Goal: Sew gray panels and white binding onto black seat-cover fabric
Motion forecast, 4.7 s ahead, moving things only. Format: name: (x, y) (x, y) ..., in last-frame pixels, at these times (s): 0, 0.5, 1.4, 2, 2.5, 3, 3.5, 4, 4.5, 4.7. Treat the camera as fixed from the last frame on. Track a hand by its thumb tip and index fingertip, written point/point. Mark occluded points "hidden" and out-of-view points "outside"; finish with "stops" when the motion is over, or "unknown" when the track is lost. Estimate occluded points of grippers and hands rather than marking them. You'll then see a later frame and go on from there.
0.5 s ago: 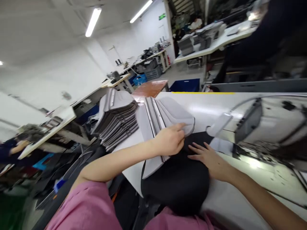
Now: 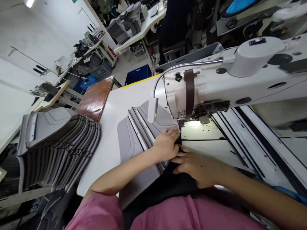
black seat-cover fabric with gray backing: (170, 185) (169, 184) (167, 181) (171, 176) (173, 171) (165, 171) (168, 176) (172, 171) stops
gray padded panel: (144, 141) (146, 135) (148, 133) (147, 134) (147, 128) (146, 132) (147, 127) stops
left hand: (174, 146)/(180, 133) (176, 141)/(182, 132) (178, 140)/(185, 132) (179, 142)/(185, 134) (180, 131)/(181, 131) (169, 140)/(178, 130) (179, 136)/(182, 130) (176, 151)/(181, 134) (177, 148)/(181, 133) (180, 147)/(183, 131)

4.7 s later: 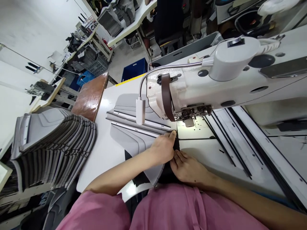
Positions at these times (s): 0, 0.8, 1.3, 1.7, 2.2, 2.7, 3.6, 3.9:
black seat-cover fabric with gray backing: (163, 169) (148, 163) (145, 161) (148, 163) (147, 163) (148, 161) (145, 149) (145, 139)
gray padded panel: (139, 128) (141, 122) (140, 122) (141, 121) (140, 121) (140, 120) (132, 112) (131, 106)
left hand: (170, 146)/(174, 130) (173, 142)/(175, 128) (173, 142)/(175, 129) (173, 138)/(175, 130) (174, 141)/(175, 128) (172, 137)/(176, 131) (171, 145)/(176, 139) (172, 135)/(175, 133)
right hand: (175, 164)/(171, 158) (173, 164)/(170, 160) (172, 164)/(170, 161) (171, 164)/(168, 158) (171, 165)/(168, 159) (170, 163)/(169, 159) (170, 165)/(167, 157) (166, 160)/(167, 147)

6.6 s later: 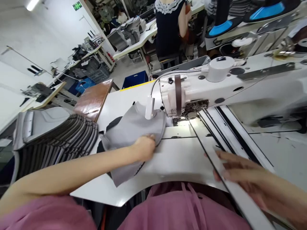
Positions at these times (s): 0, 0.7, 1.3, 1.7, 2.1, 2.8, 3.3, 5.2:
black seat-cover fabric with gray backing: (130, 141) (137, 155) (138, 153) (146, 158) (147, 157) (147, 148) (145, 141) (146, 122)
gray padded panel: (105, 141) (105, 148) (110, 151) (113, 160) (114, 160) (117, 154) (118, 153) (134, 149)
white binding strip with black edge: (218, 166) (167, 170) (169, 168) (180, 171) (181, 169) (181, 168) (179, 162) (175, 128)
left hand: (151, 152)/(150, 152) (168, 129)/(170, 124) (169, 127)/(172, 124) (174, 127)/(176, 124) (174, 127)/(176, 125) (176, 124)/(175, 126) (174, 144)/(180, 136) (177, 143)/(177, 133)
right hand: (222, 169)/(212, 153) (167, 172)/(161, 155) (167, 160)/(161, 159) (179, 163)/(169, 158) (179, 162)/(170, 158) (180, 151)/(174, 150) (183, 166)/(176, 157) unknown

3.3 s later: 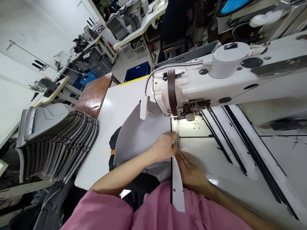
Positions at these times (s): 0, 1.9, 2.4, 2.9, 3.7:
black seat-cover fabric with gray backing: (141, 141) (143, 120) (140, 113) (137, 116) (136, 115)
gray padded panel: (113, 152) (130, 148) (129, 143) (128, 146) (131, 145)
white binding strip with black edge: (176, 163) (174, 127) (173, 122) hidden hidden
left hand: (171, 145)/(178, 136) (175, 143)/(176, 132) (174, 133)/(176, 129) (173, 130)/(173, 131) (175, 126)/(171, 129)

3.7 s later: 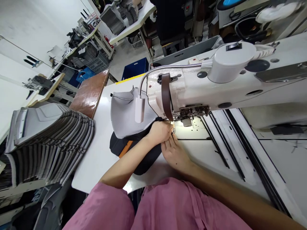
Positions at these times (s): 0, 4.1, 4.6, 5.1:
black seat-cover fabric with gray backing: (132, 116) outside outside outside
gray padded panel: (127, 148) outside outside outside
gray padded panel: (36, 121) (36, 121) (36, 121) (39, 129)
left hand: (172, 128)/(169, 131) outside (9, 196)/(8, 193) (40, 133)/(38, 134)

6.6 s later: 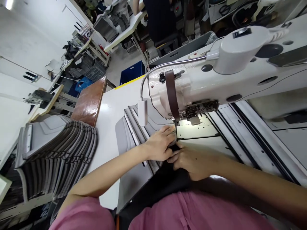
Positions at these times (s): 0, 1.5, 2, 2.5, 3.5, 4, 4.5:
black seat-cover fabric with gray backing: (161, 185) (166, 183) (168, 179) (167, 173) (174, 174) (175, 154) (182, 155)
gray padded panel: (140, 137) (144, 137) (143, 133) (142, 127) (141, 132) (139, 124) (149, 124)
left hand: (168, 150)/(172, 144) (174, 143)/(176, 141) (174, 141)/(175, 140) (166, 140)/(171, 128) (174, 135)/(177, 132) (171, 145)/(177, 130) (174, 147)/(180, 134)
right hand: (184, 174)/(182, 177) (190, 170)/(183, 172) (189, 164)/(182, 167) (197, 170)/(179, 162) (173, 163)/(167, 163) (179, 158)/(171, 137) (183, 151)/(177, 128)

